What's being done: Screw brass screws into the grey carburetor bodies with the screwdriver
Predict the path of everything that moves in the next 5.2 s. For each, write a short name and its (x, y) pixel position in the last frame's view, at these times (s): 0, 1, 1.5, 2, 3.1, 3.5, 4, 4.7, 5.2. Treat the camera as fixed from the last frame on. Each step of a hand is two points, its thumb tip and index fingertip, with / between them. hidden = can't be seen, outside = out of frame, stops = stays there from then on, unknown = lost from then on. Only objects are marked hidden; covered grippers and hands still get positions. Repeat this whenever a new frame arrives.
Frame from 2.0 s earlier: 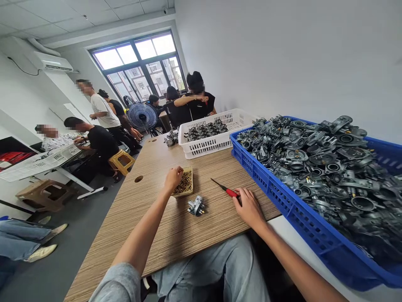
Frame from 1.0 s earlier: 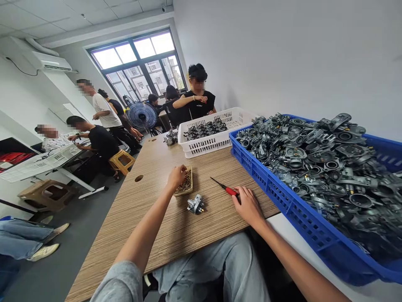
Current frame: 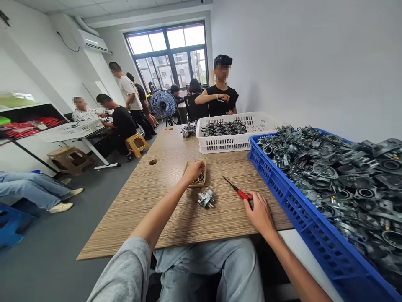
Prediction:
left hand: (201, 169)/(204, 167) (201, 170)/(204, 170) (201, 172)/(203, 173) (201, 176)/(202, 176) (216, 213)/(219, 214) stops
right hand: (246, 199)/(246, 194) (246, 199)/(246, 194) (246, 199)/(246, 194) (242, 197)/(242, 192) (220, 216)/(219, 220) (219, 216)/(219, 219) (218, 220)/(221, 224) (220, 217)/(219, 220) (222, 217)/(220, 222)

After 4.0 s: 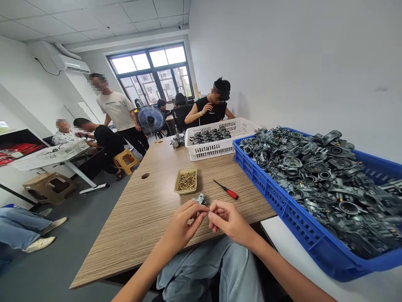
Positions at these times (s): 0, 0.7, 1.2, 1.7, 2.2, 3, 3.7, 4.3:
left hand: (205, 212)/(209, 212) (206, 209)/(207, 212) (207, 211)/(207, 213) (208, 213)/(210, 214) (213, 211)/(214, 211) (223, 204)/(219, 205) (217, 208)/(215, 207) (206, 207)/(206, 214)
right hand: (206, 214)/(210, 218) (209, 212)/(208, 216) (211, 213)/(209, 217) (212, 206)/(212, 210) (214, 203)/(214, 207) (220, 196)/(220, 200) (217, 198)/(218, 202) (214, 201)/(216, 208)

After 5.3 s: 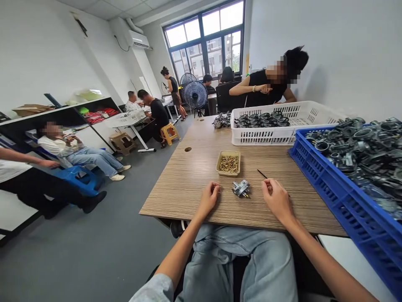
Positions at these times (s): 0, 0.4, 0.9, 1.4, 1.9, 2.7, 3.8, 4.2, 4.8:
red-handled screwdriver: (269, 180) (269, 180) (269, 180) (269, 180) (269, 180) (275, 186) (281, 180) (273, 189) (268, 191)
left hand: (219, 186)/(220, 188) (222, 186)/(223, 186) (238, 183)/(241, 184) (241, 186)/(244, 186) (240, 185)/(242, 188) (244, 192)/(240, 182) (241, 190)/(241, 184) (240, 191)/(241, 189) (240, 191)/(241, 189)
right hand: (262, 183)/(262, 186) (270, 187)/(269, 193) (271, 187)/(269, 192) (270, 188)/(269, 193) (274, 186)/(272, 186) (282, 189)/(280, 190) (286, 184)/(284, 184) (281, 192)/(275, 190) (275, 193)/(269, 191)

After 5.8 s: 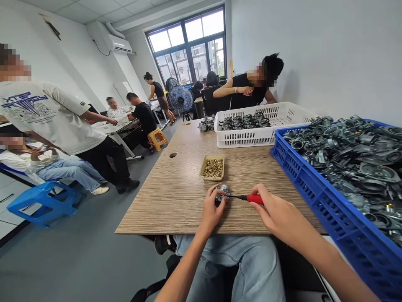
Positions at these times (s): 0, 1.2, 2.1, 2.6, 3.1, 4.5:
red-handled screwdriver: (246, 198) (244, 197) (243, 198) (249, 195) (245, 198) (238, 201)
right hand: (253, 200)/(255, 198) (252, 200)/(256, 201) (251, 201)/(250, 198) (255, 196)/(259, 198) (252, 201)/(251, 199) (250, 206)/(245, 202)

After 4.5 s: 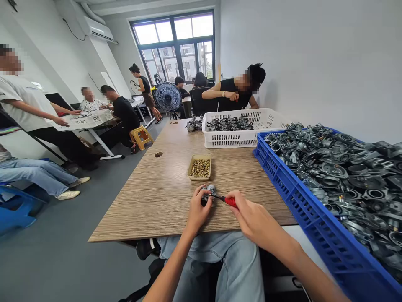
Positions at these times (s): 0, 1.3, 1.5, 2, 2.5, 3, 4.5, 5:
red-handled screwdriver: (224, 199) (223, 201) (233, 195) (230, 196) (227, 198) (226, 200) (231, 194) (231, 194)
right hand: (235, 204)/(230, 200) (234, 206)/(229, 202) (237, 195)/(241, 195) (235, 199)/(236, 198) (234, 201)/(234, 199) (234, 204)/(231, 200) (237, 196)/(240, 196) (237, 196)/(241, 195)

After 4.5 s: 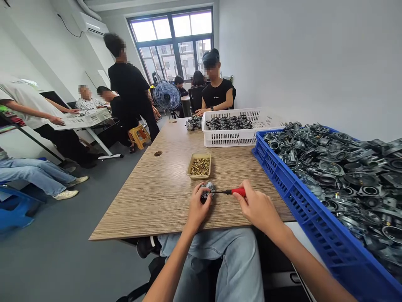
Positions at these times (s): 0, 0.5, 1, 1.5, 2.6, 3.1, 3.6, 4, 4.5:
right hand: (237, 194)/(239, 193) (237, 194)/(240, 193) (236, 194)/(238, 193) (237, 194)/(237, 193) (236, 193)/(237, 192) (236, 195)/(235, 193) (233, 199)/(231, 197) (235, 193)/(238, 193) (233, 196)/(234, 194)

